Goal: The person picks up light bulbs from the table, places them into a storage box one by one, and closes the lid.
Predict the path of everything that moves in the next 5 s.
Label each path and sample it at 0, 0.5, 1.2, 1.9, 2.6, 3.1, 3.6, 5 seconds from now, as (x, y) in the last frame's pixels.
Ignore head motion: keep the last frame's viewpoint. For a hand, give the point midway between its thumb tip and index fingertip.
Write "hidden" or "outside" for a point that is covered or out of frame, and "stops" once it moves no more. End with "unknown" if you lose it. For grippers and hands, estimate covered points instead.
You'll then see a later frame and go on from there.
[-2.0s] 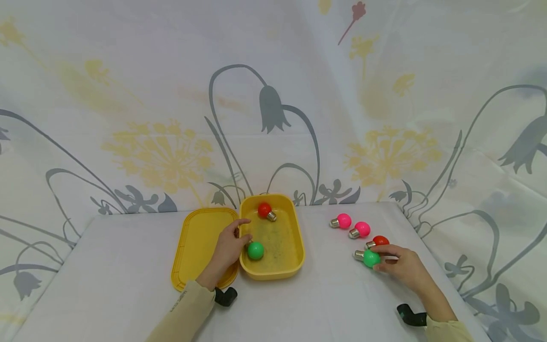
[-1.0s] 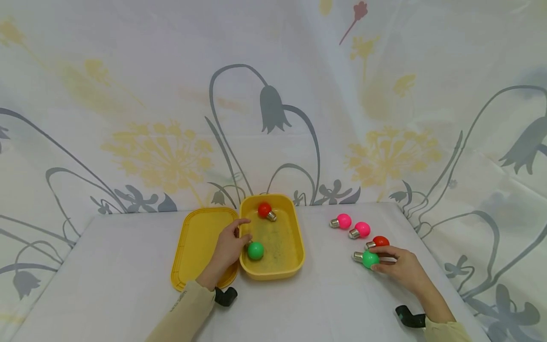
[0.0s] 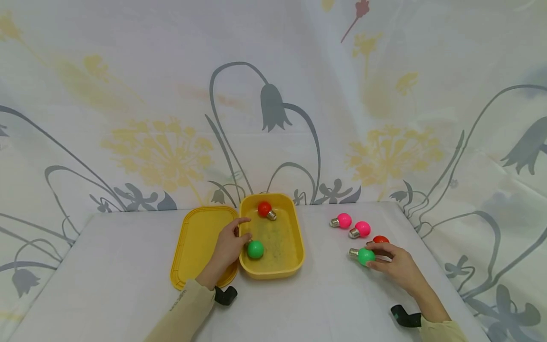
green light bulb: (363, 256) (360, 254) (353, 253) (344, 247) (336, 240) (329, 236) (322, 232) (302, 226)
right hand: (366, 254) (363, 253) (356, 251) (347, 245) (339, 239) (333, 234) (326, 232) (306, 225)

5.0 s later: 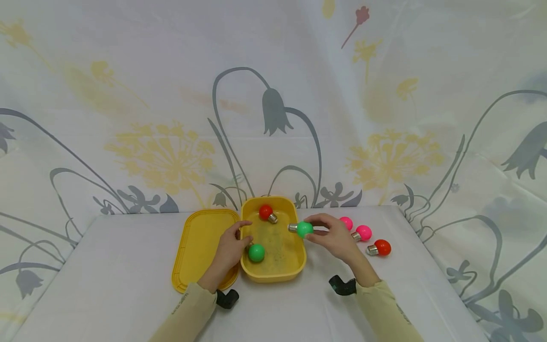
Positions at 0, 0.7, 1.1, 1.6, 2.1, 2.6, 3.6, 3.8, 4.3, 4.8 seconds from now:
green light bulb: (303, 229) (292, 227) (286, 226) (282, 221) (275, 216) (269, 214) (262, 219) (261, 222) (260, 228) (260, 231)
right hand: (307, 228) (296, 226) (291, 224) (287, 219) (279, 214) (273, 212) (266, 218) (265, 220) (264, 226) (264, 229)

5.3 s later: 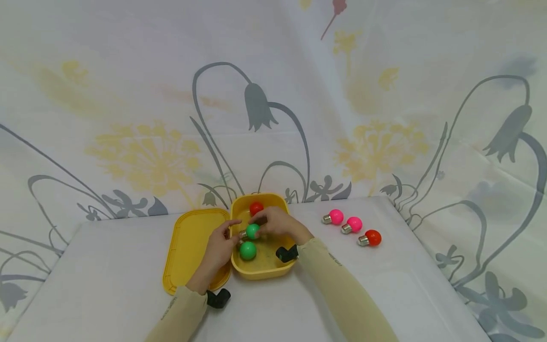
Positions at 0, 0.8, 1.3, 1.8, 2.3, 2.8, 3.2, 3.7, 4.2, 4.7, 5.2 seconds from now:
right hand: (255, 229) (254, 230) (254, 228) (253, 224) (254, 217) (260, 213) (274, 210) (299, 209) (331, 214) (353, 219) (370, 223)

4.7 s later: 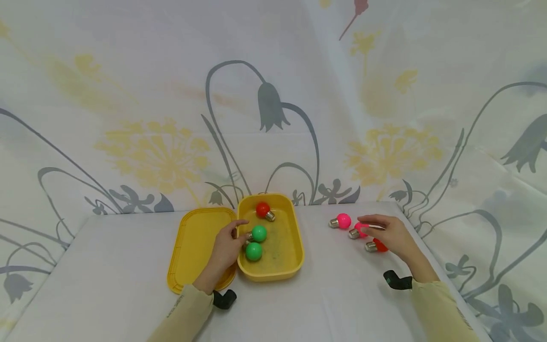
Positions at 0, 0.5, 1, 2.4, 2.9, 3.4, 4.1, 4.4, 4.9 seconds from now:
right hand: (361, 223) (379, 228) (382, 235) (382, 244) (382, 245) (381, 245) (379, 243) (377, 243) (374, 243)

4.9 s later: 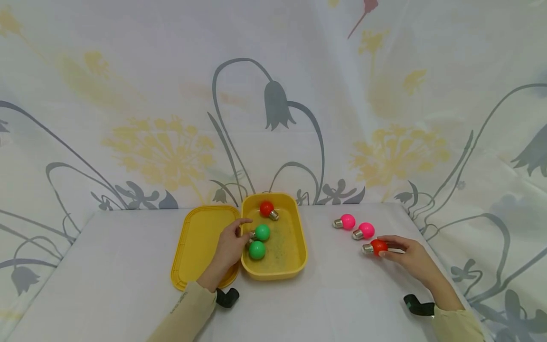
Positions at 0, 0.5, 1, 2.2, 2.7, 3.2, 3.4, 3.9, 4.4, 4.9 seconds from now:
red light bulb: (377, 247) (373, 247) (373, 246) (352, 247) (344, 240) (339, 233) (334, 229) (321, 223) (312, 218) (304, 213)
right hand: (378, 245) (375, 245) (375, 244) (354, 244) (347, 238) (340, 231) (336, 228) (324, 220) (315, 216) (306, 212)

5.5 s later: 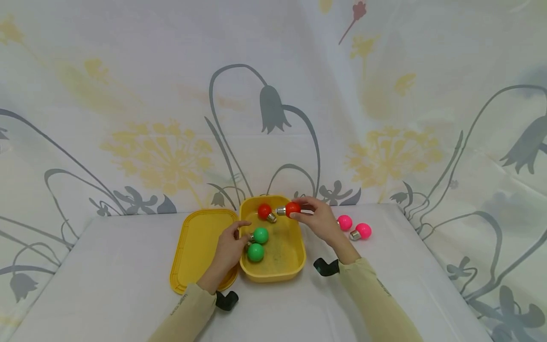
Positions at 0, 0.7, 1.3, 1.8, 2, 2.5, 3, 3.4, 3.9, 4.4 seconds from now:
red light bulb: (291, 210) (278, 205) (271, 206) (267, 206) (267, 206) (264, 214) (257, 227) stops
right hand: (293, 208) (281, 204) (275, 203) (270, 204) (269, 204) (266, 213) (258, 225) (259, 226) (259, 222) (264, 211)

